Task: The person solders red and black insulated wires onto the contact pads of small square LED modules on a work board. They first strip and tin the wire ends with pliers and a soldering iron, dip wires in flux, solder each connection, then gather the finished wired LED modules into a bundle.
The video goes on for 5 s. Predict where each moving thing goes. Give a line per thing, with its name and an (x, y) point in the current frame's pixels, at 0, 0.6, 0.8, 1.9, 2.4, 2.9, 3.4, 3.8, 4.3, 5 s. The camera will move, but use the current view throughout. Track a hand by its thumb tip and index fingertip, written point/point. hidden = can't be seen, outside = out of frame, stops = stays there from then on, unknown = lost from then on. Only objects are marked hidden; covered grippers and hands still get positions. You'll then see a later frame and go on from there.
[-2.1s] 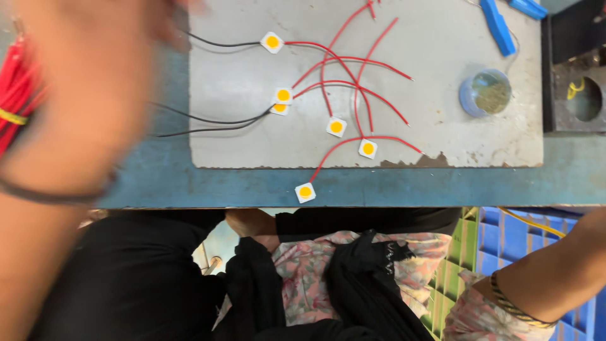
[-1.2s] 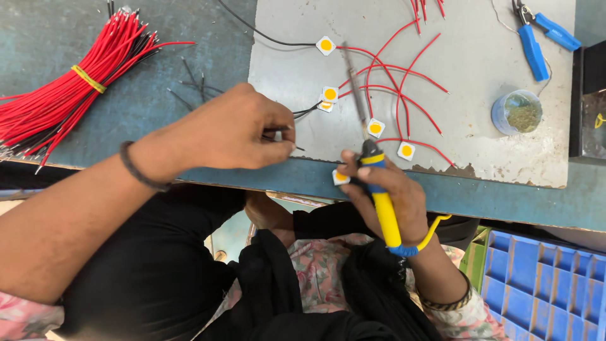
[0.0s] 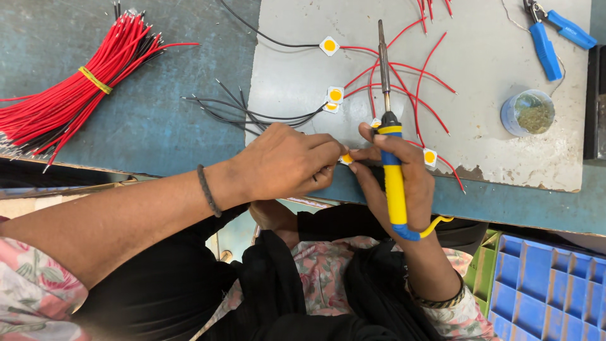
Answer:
yellow and blue soldering iron: (391, 152) (532, 213) (492, 203) (497, 197) (484, 201) (498, 195) outside (526, 128) (444, 106) (419, 119)
square LED module with red wire: (347, 158) (352, 156) (353, 155) (357, 153) (357, 155) (357, 153) (368, 59) (334, 44) (329, 48) (329, 48)
square LED module with red wire: (376, 123) (376, 123) (376, 123) (376, 123) (376, 123) (376, 123) (376, 123) (376, 123) (376, 123) (374, 135)
short black wires: (316, 177) (327, 176) (330, 174) (337, 174) (339, 173) (340, 172) (311, 94) (318, 66) (346, 76) (339, 145)
left hand: (327, 166)/(330, 158) (329, 163)/(335, 153) (331, 161)/(336, 152) (333, 162)/(336, 154) (334, 161)/(334, 156) (334, 161)/(333, 154) (342, 82)/(332, 74) (336, 67)/(331, 57) (354, 78)/(358, 59) (341, 151)/(341, 141)
right hand: (354, 165)/(383, 142) (552, 214)/(542, 202) (488, 197)/(488, 187) (486, 190)/(489, 179) (466, 199)/(470, 188) (484, 195)/(490, 181) (592, 205)/(585, 176) (508, 143)/(543, 108) (406, 131)/(434, 100) (383, 141)/(412, 111)

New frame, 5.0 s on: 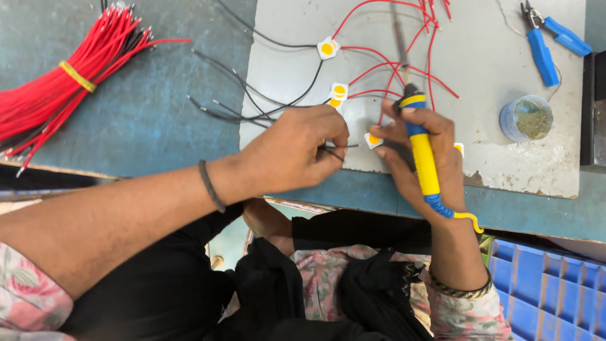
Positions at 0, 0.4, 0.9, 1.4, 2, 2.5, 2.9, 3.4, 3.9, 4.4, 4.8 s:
yellow and blue soldering iron: (417, 123) (408, 129) (437, 145) (523, 208) (498, 195) (498, 191) (491, 187) (505, 188) (537, 153) (450, 149) (432, 140)
square LED module with red wire: (374, 139) (366, 145) (365, 146) (367, 147) (370, 145) (369, 144) (370, 145) (368, 146) (371, 119) (373, 88) (369, 96)
square LED module with red wire: (459, 150) (459, 150) (459, 150) (459, 150) (459, 150) (459, 150) (459, 150) (459, 150) (459, 150) (389, 164) (379, 154)
short black wires: (336, 149) (325, 176) (329, 175) (341, 176) (351, 173) (350, 170) (353, 169) (351, 168) (344, 133) (356, 98) (367, 132)
left hand: (339, 155)/(338, 145) (340, 160)/(346, 152) (338, 159)/(349, 146) (343, 155)/(346, 147) (349, 153)/(344, 148) (347, 156)/(346, 148) (347, 155)/(345, 147) (348, 153)/(345, 147) (348, 138)/(350, 120) (351, 104)/(354, 96) (361, 142)/(366, 132)
right hand: (380, 146)/(411, 116) (372, 152)/(401, 120) (407, 156)/(439, 125) (544, 212)/(533, 202) (502, 195)/(505, 188) (495, 184)/(499, 178) (488, 184)/(494, 177) (511, 191)/(513, 181) (504, 153)/(533, 138) (400, 166)/(438, 137) (381, 158)/(418, 124)

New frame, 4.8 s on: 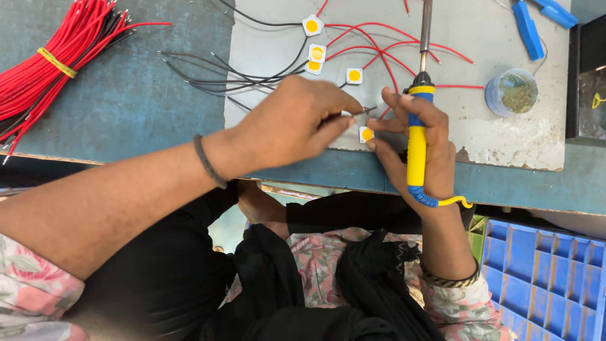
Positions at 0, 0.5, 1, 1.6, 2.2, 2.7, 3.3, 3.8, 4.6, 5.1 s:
yellow and blue soldering iron: (419, 118) (413, 121) (478, 149) (501, 191) (503, 181) (506, 179) (512, 178) (502, 176) (502, 176) (516, 176)
left hand: (349, 123)/(354, 112) (346, 149)/(350, 136) (346, 140)/(356, 129) (349, 141)/(353, 131) stops
right hand: (371, 139)/(405, 103) (366, 140)/(401, 107) (462, 166)/(489, 132) (514, 190)/(516, 184) (513, 186)/(515, 177) (517, 181)/(516, 170) (526, 177)/(526, 169) (518, 172)/(519, 167) (516, 174)/(518, 166) (533, 175)/(531, 168)

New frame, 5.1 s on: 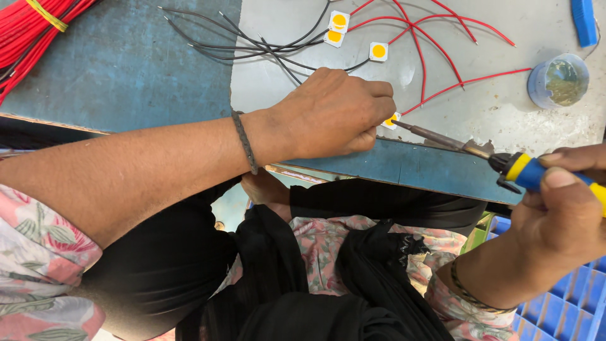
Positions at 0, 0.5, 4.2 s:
yellow and blue soldering iron: (542, 176) (548, 186) outside
left hand: (364, 122)/(363, 116) (364, 126)/(363, 116) outside
right hand: (561, 177)/(559, 169) (563, 193)/(558, 185) (481, 135)/(496, 128)

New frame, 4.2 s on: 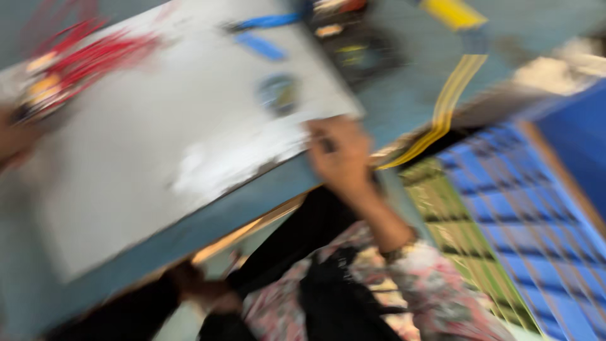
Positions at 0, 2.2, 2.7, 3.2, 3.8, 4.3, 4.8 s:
bundle of wired LED modules: (45, 87) hidden hidden hidden (133, 168) (137, 164) (144, 157)
right hand: (312, 136)/(312, 127) (328, 96)/(312, 89) (345, 101)/(334, 95) (372, 108)/(366, 102) (359, 109)/(360, 103) (358, 115)/(355, 106) (364, 114)/(358, 104)

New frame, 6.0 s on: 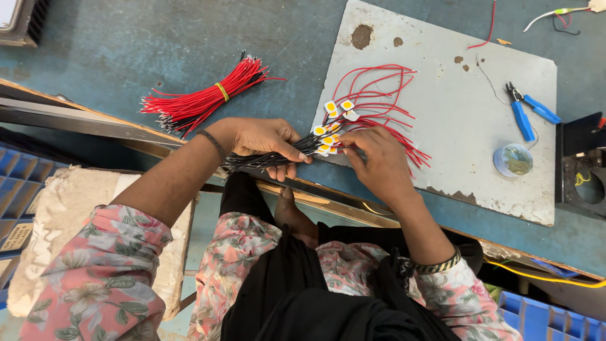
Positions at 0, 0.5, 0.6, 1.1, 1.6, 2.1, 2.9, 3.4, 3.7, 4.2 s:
bundle of wired LED modules: (328, 137) (330, 138) (331, 138) (334, 135) (325, 126) (322, 116) (308, 138) (310, 135) (313, 134) (316, 129)
left hand: (305, 160)/(306, 166) (300, 171)/(308, 166) (299, 171)/(307, 166) (304, 161)/(310, 164) (305, 137)/(314, 156) (302, 123)/(317, 146) (271, 163)/(261, 152) (274, 162)/(266, 150) (277, 159)/(267, 147) (284, 147)/(277, 135)
right hand: (345, 148)/(345, 138) (357, 147)/(353, 144) (367, 142)/(363, 139) (366, 149)/(361, 146) (343, 140)/(344, 131) (340, 146)/(341, 142) (344, 106)/(308, 80) (340, 97)/(325, 92) (361, 99)/(350, 93) (342, 134)/(333, 127)

